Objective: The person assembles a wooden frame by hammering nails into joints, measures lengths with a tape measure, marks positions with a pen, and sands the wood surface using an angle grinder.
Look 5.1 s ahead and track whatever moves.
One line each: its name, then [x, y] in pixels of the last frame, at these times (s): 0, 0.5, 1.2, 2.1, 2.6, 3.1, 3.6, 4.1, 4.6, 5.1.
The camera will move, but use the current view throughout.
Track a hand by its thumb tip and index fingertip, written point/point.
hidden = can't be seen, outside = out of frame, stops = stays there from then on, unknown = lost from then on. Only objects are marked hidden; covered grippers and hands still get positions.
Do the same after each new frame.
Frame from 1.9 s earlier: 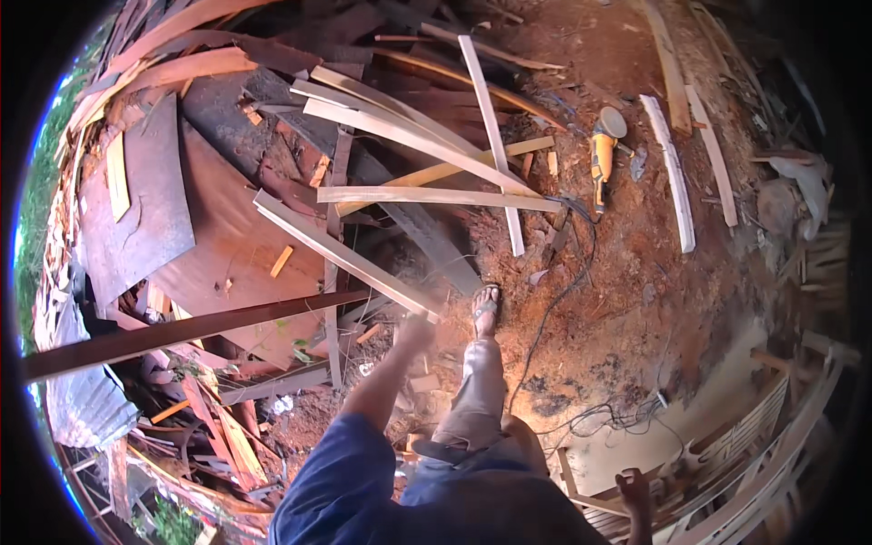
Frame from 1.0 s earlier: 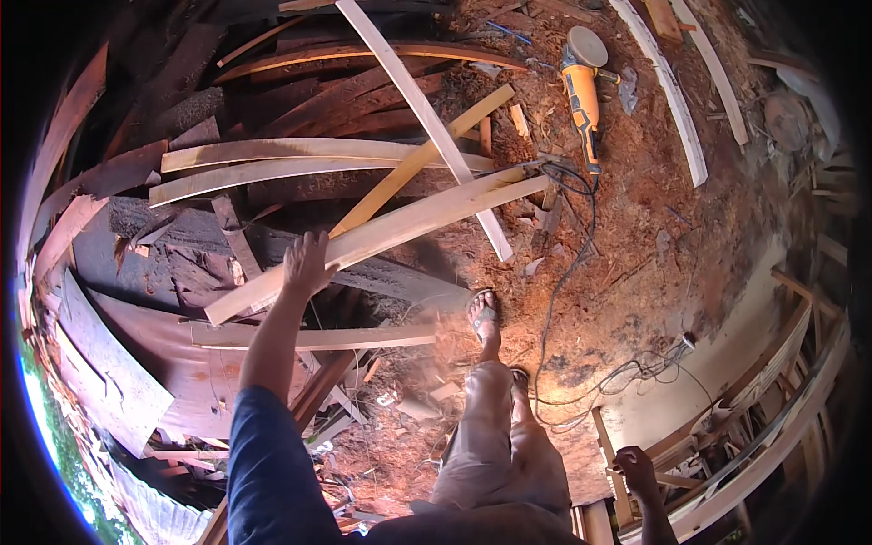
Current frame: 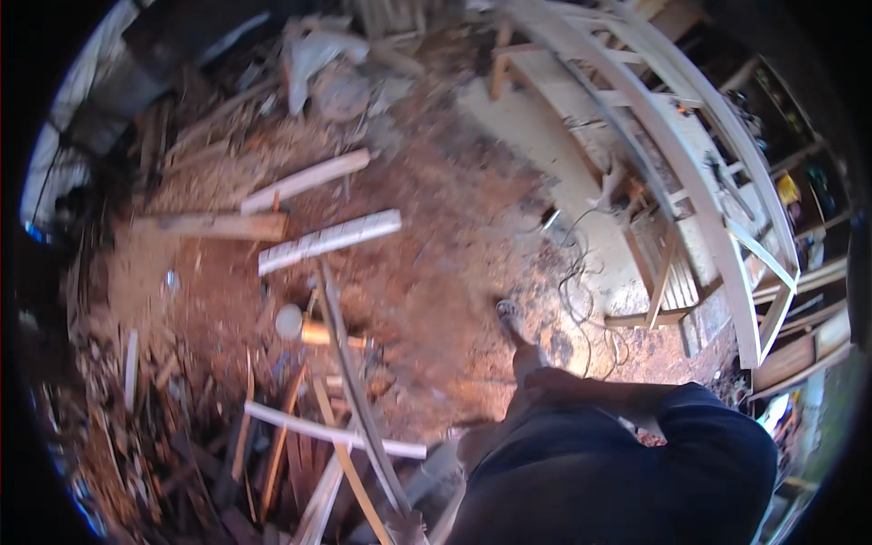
pale pinkish wooden slat: [362, 402] outside [690, 74] [674, 64] [674, 65] [671, 72] stops
wooden slat with a yellowish tip: [350, 398] outside [569, 4] outside outside outside stops
small bunch of nails: hidden hidden hidden hidden hidden hidden [712, 162] [695, 119] [670, 72] [616, 32]
left hand: [415, 505]/[404, 501] [524, 69]/[519, 70] [516, 30]/[511, 29] outside [571, 2]/outside [593, 16]/[597, 12] [633, 51]/[635, 54] [679, 82]/[680, 95] [675, 71]/[677, 76] [618, 28]/[620, 34]
right hand: [529, 397]/[528, 386] [521, 136]/[508, 110] [663, 86]/[671, 98] [644, 86]/[653, 92] [637, 83]/[645, 90] [677, 115]/[677, 126] [710, 165]/[710, 171] [702, 114]/[700, 121] [730, 176]/[730, 176] [737, 173]/[737, 175]

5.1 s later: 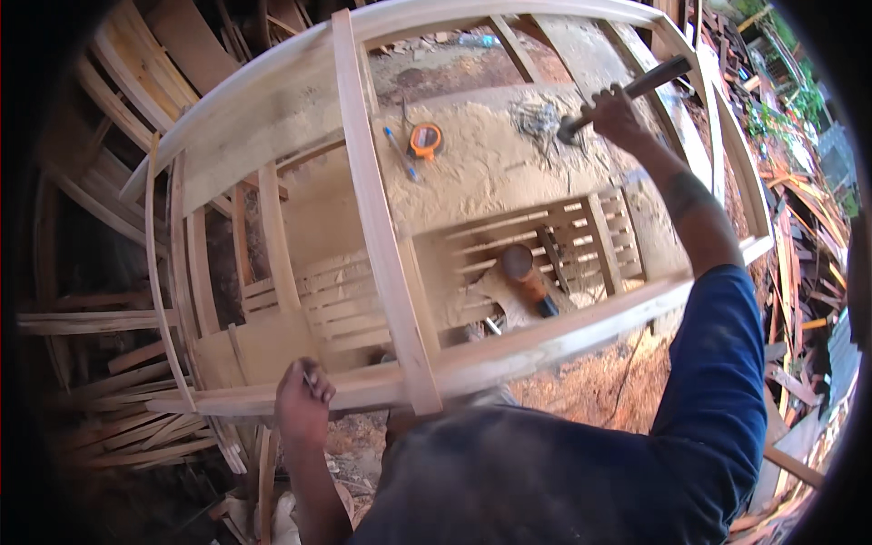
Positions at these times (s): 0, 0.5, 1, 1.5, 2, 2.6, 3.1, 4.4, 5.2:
pale pinkish wooden slat: [377, 225] [377, 225] [380, 224] [383, 216] [380, 216] [385, 213] [401, 195] [426, 178] [442, 186]
claw hammer with wooden handle: [620, 98] [586, 401] [438, 433] [457, 483] [450, 499] [432, 462] [460, 515] [558, 515] [453, 451]
small bunch of nails: [312, 380] [357, 362] [413, 339] hidden hidden hidden hidden hidden hidden
left hand: [288, 363]/[305, 361] [365, 362]/[371, 363] [420, 350]/[421, 344] [428, 368]/[438, 361] [429, 369]/[441, 371] [431, 367]/[443, 370] [451, 282]/[451, 277] [486, 276]/[487, 272] [501, 281]/[505, 277]
right hand: [596, 118]/[593, 116] [574, 400]/[576, 404] [427, 447]/[441, 449] [440, 491]/[452, 488] [407, 524]/[421, 526] [404, 490]/[419, 495] [442, 521]/[439, 519] [504, 542]/[509, 540] [448, 492]/[457, 489]

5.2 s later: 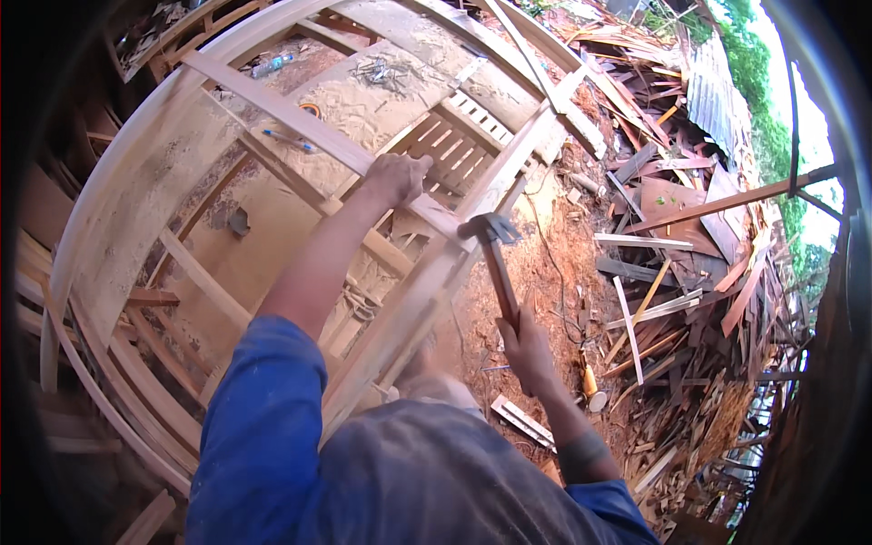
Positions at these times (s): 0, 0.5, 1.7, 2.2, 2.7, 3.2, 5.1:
pale pinkish wooden slat: [331, 142] [330, 137] [261, 95] stops
wooden slat with a yellowish tip: [102, 405] [102, 405] [102, 405] [102, 405] [102, 405] [102, 405] [94, 361]
claw hammer with wooden handle: [501, 283] [505, 275] [432, 400] outside [131, 532] outside outside
left hand: [422, 167]/[420, 168] [415, 168]/[418, 166] outside outside outside [158, 523]/[161, 525] [114, 260]/[118, 251]
right hand: [533, 308]/[534, 309] [507, 307]/[512, 310] [429, 406]/[433, 408] outside [138, 539]/[144, 538] outside outside

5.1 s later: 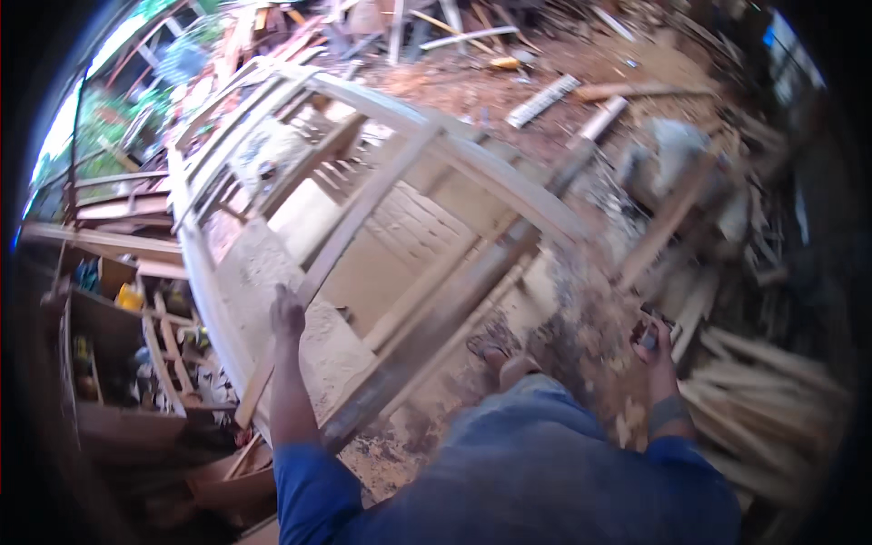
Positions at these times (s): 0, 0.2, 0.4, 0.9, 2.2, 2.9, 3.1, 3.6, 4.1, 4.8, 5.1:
wooden slat with a yellowish tip: [341, 243] [390, 292] [428, 330] [435, 315] [469, 298] [450, 312] [447, 318] [444, 313] [441, 310] [397, 347] [397, 347]
claw hammer with wooden handle: [651, 330] [654, 392] [648, 392] [664, 318] [620, 179] [633, 115] [739, 92] [712, 108] [640, 167] [613, 227] [600, 227]
left hand: [296, 293]/[292, 291] [323, 344]/[322, 343] [356, 370]/[350, 371] [362, 358]/[358, 361] [550, 200]/[551, 193] [505, 197]/[508, 198] [501, 202]/[505, 202] [507, 197]/[511, 198] [509, 192]/[511, 197] [518, 448]/[509, 452] [485, 507]/[487, 508]
right hand: [654, 316]/[648, 317] [662, 379]/[658, 382] [655, 379]/[652, 381] [659, 325]/[654, 331] [645, 206]/[649, 201] [662, 154]/[662, 156] [715, 119]/[704, 119] [688, 149]/[678, 148] [649, 198]/[649, 191] [619, 244]/[622, 241] [596, 238]/[601, 238]

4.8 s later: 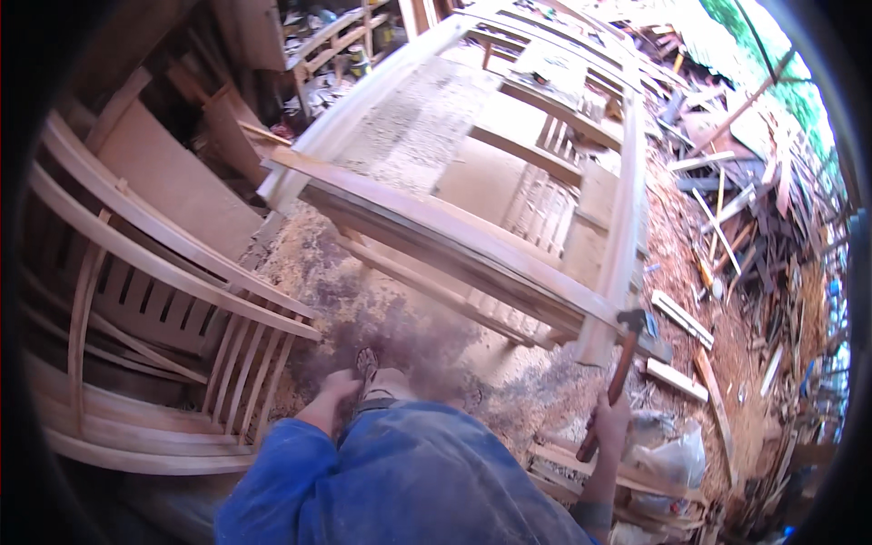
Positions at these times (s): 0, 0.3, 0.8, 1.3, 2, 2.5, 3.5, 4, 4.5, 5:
claw hammer with wooden handle: [616, 379] [615, 364] [516, 212] [435, 122] [425, 130] stops
orange and black tape measure: [543, 76] [543, 76] [543, 76] [543, 76] [543, 76] [543, 76] [543, 76] [538, 26] outside outside
blue pen: hidden hidden hidden hidden hidden [523, 71] [564, 87] outside outside outside
left hand: [361, 381]/[354, 375] [287, 371]/[286, 374] [298, 300]/[300, 302] [246, 264]/[246, 271] [233, 169]/[232, 175] [277, 120]/[274, 125] [430, 32]/[428, 36] [444, 9]/[444, 15] outside/[443, 0] outside
right hand: [602, 392]/[605, 395] [600, 367]/[601, 372] [517, 222]/[518, 229] [432, 127]/[449, 123] [451, 147]/[463, 156] [494, 109]/[498, 119] [561, 111]/[563, 119] [527, 23]/[537, 23] outside outside

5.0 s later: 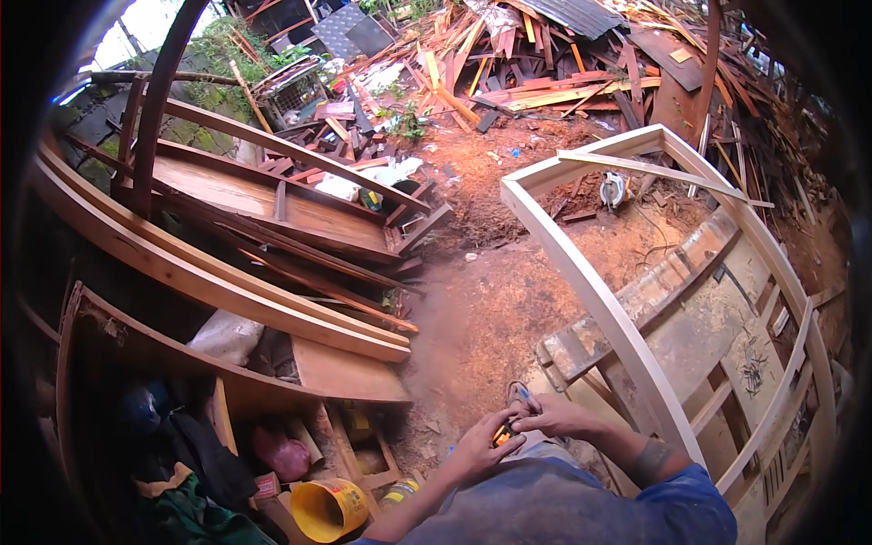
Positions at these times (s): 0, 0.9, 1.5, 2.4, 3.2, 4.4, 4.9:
orange and black tape measure: [504, 433] [373, 269] [364, 240] [355, 205] [373, 196] [470, 205] [483, 201]
blue pen: [526, 398] [679, 230] [700, 187] [615, 220] [604, 214] [637, 155] [639, 150]
left hand: [519, 441]/[510, 408] [384, 269]/[380, 275] [410, 243]/[404, 250] [364, 207]/[359, 214] [385, 198]/[376, 199] [482, 202]/[475, 212] [493, 198]/[489, 208]
right hand: [517, 426]/[523, 425] [689, 223]/[683, 233] [704, 187]/[700, 198] [614, 240]/[618, 254] [626, 229]/[610, 220] [638, 159]/[640, 165] [639, 153]/[642, 159]

